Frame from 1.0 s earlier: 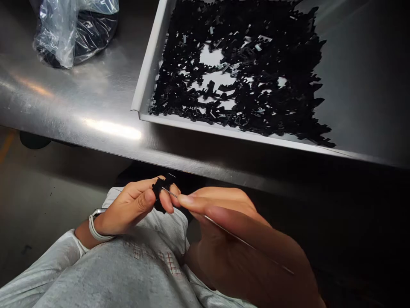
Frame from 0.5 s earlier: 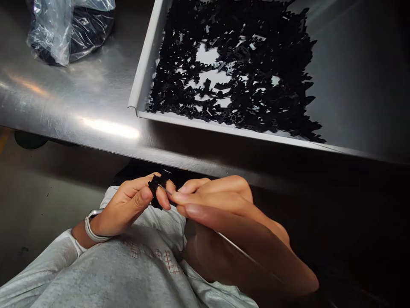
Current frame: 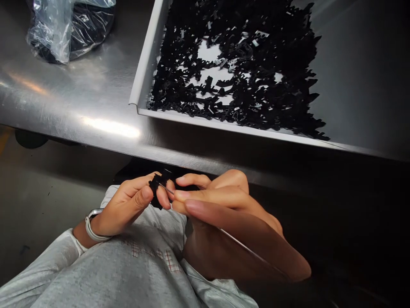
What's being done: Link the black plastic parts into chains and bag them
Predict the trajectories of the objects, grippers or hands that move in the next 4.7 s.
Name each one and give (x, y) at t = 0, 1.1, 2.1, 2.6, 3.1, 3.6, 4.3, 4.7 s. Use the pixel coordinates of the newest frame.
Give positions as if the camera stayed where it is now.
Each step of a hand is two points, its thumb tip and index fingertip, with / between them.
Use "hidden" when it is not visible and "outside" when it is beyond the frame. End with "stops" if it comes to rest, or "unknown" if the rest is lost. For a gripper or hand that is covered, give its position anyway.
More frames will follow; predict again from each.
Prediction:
black plastic linked parts: (159, 185) (156, 188) (162, 188) (160, 190) (160, 190) (164, 191) stops
thin metal pick tool: (224, 232) hidden hidden (241, 233) (221, 231) (228, 234) (235, 237) (238, 235)
left hand: (151, 185)/(164, 212) (152, 180)/(166, 210) (152, 183)/(150, 211) (150, 182)/(159, 217) (154, 186)/(162, 216) (158, 187)/(167, 210) (161, 191)/(166, 220) (159, 191)/(167, 217)

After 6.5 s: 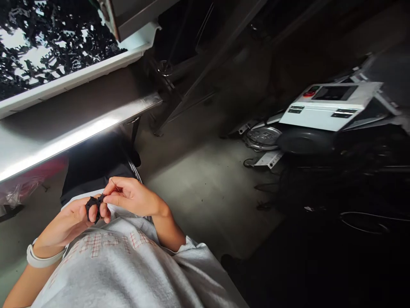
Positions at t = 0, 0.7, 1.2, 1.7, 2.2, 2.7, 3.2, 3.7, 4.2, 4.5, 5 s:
black plastic linked parts: (94, 205) (87, 207) (39, 198) (15, 186) (16, 187) (15, 191) (13, 192) (21, 187) (20, 188) (21, 182) (27, 176)
thin metal pick tool: (117, 188) (111, 179) (61, 167) (32, 157) (36, 155) (34, 157) (18, 161) (25, 161) (27, 156) (25, 154) (22, 159)
left hand: (87, 208)/(87, 224) (73, 205)/(81, 220) (24, 193)/(31, 210) outside/(12, 197) outside/(8, 200) outside/(16, 202) outside/(33, 206) (8, 182)/(31, 203) (11, 177)/(27, 194) (13, 186)/(32, 194) (24, 185)/(45, 196)
right hand: (99, 202)/(105, 200) (92, 196)/(98, 192) (44, 180)/(58, 184) (19, 171)/(35, 173) (20, 167)/(43, 174) (18, 171)/(42, 176) outside/(26, 177) (14, 182)/(30, 174) (8, 174)/(40, 173) (13, 171)/(34, 173) (15, 197)/(19, 175)

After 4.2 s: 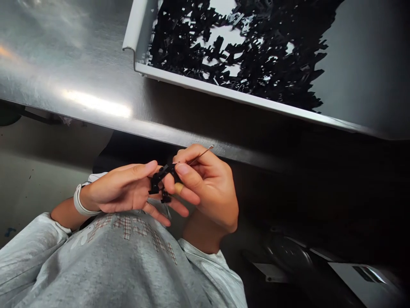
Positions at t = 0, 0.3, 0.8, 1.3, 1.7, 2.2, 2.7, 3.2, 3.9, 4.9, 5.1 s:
black plastic linked parts: (163, 178) (167, 173) (174, 170) (167, 170) (166, 166) (170, 172) (170, 174) (173, 166) (175, 161) (174, 154) (174, 154)
thin metal pick tool: (199, 157) (203, 156) (199, 159) (194, 159) (205, 154) (202, 158) (196, 158) (207, 154) (218, 151) (216, 161) (215, 169)
left hand: (162, 160)/(168, 193) (160, 172)/(173, 198) (165, 177)/(171, 201) (163, 169)/(166, 200) (160, 162)/(161, 183) (162, 165)/(152, 190) (168, 167)/(159, 188) (168, 157)/(152, 178) (165, 180)/(173, 190) (167, 186)/(165, 160) (160, 166)/(171, 163)
right hand: (171, 161)/(180, 172) (179, 162)/(179, 170) (160, 189)/(167, 162) (174, 163)/(164, 161) (176, 156)/(175, 147) (173, 177)/(174, 156) (169, 173)/(170, 167) (177, 171)/(181, 154) (199, 163)/(186, 149) (202, 139)/(181, 144) (202, 143)/(181, 144)

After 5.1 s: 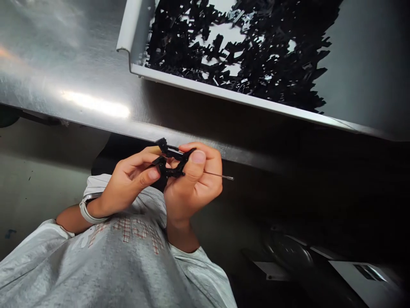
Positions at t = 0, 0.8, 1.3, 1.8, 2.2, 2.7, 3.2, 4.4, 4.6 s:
black plastic linked parts: (172, 159) (166, 169) (165, 170) (165, 171) (163, 168) (160, 158) (156, 151) stops
thin metal pick tool: (214, 175) (208, 156) (215, 166) (219, 162) (221, 166) (215, 160) (205, 158) (204, 158) (208, 159)
left hand: (157, 172)/(168, 168) (151, 174)/(165, 178) (140, 176)/(148, 184) (142, 175)/(153, 183) (143, 169)/(150, 179) (143, 162)/(154, 163) (142, 151)/(152, 156) (142, 152)/(158, 158) (139, 153)/(153, 161)
right hand: (200, 148)/(178, 148) (194, 143)/(176, 156) (194, 149)/(182, 161) (197, 152)/(181, 156) (197, 154)/(184, 156) (186, 147)/(177, 152) (184, 151)/(176, 141) (180, 154)/(181, 146) (188, 154)/(182, 147)

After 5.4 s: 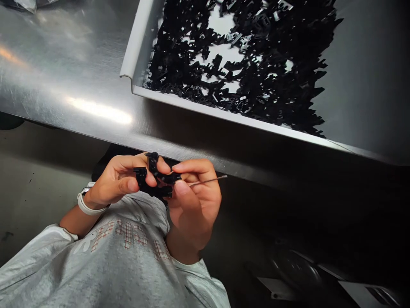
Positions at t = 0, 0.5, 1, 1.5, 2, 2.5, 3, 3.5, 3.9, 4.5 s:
black plastic linked parts: (156, 176) (153, 169) (154, 166) (158, 165) (158, 163) (153, 164) (155, 165) (155, 168) (150, 167) (165, 188)
thin metal pick tool: (206, 181) (205, 175) (200, 167) (203, 165) (201, 165) (193, 167) (189, 174) (187, 179) (182, 175) (180, 165)
left hand: (131, 177)/(148, 188) (127, 169)/(135, 177) (135, 168)/(140, 177) (141, 166)/(148, 172) (144, 163)/(149, 168) (139, 167)/(145, 170) (139, 165)/(150, 169) (136, 173)/(151, 174) (130, 173)/(148, 173) (158, 199)/(164, 195)
right hand: (177, 178)/(178, 170) (172, 168)/(174, 162) (161, 166)/(170, 152) (173, 163)/(178, 151) (167, 160)/(175, 147) (180, 161)/(171, 145) (165, 170)/(169, 157) (165, 170)/(168, 158) (159, 170)/(158, 157) (161, 164)/(155, 146)

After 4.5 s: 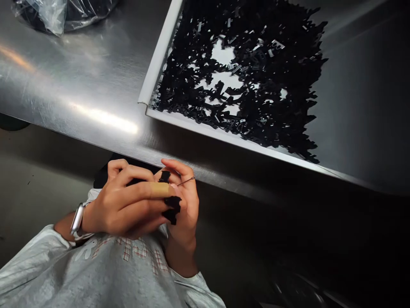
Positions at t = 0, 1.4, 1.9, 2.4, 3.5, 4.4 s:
thin metal pick tool: (185, 181) hidden hidden (175, 176) (193, 206) (197, 194)
left hand: (163, 213)/(169, 210) outside outside outside (245, 130)/(245, 133) (271, 68)/(283, 50)

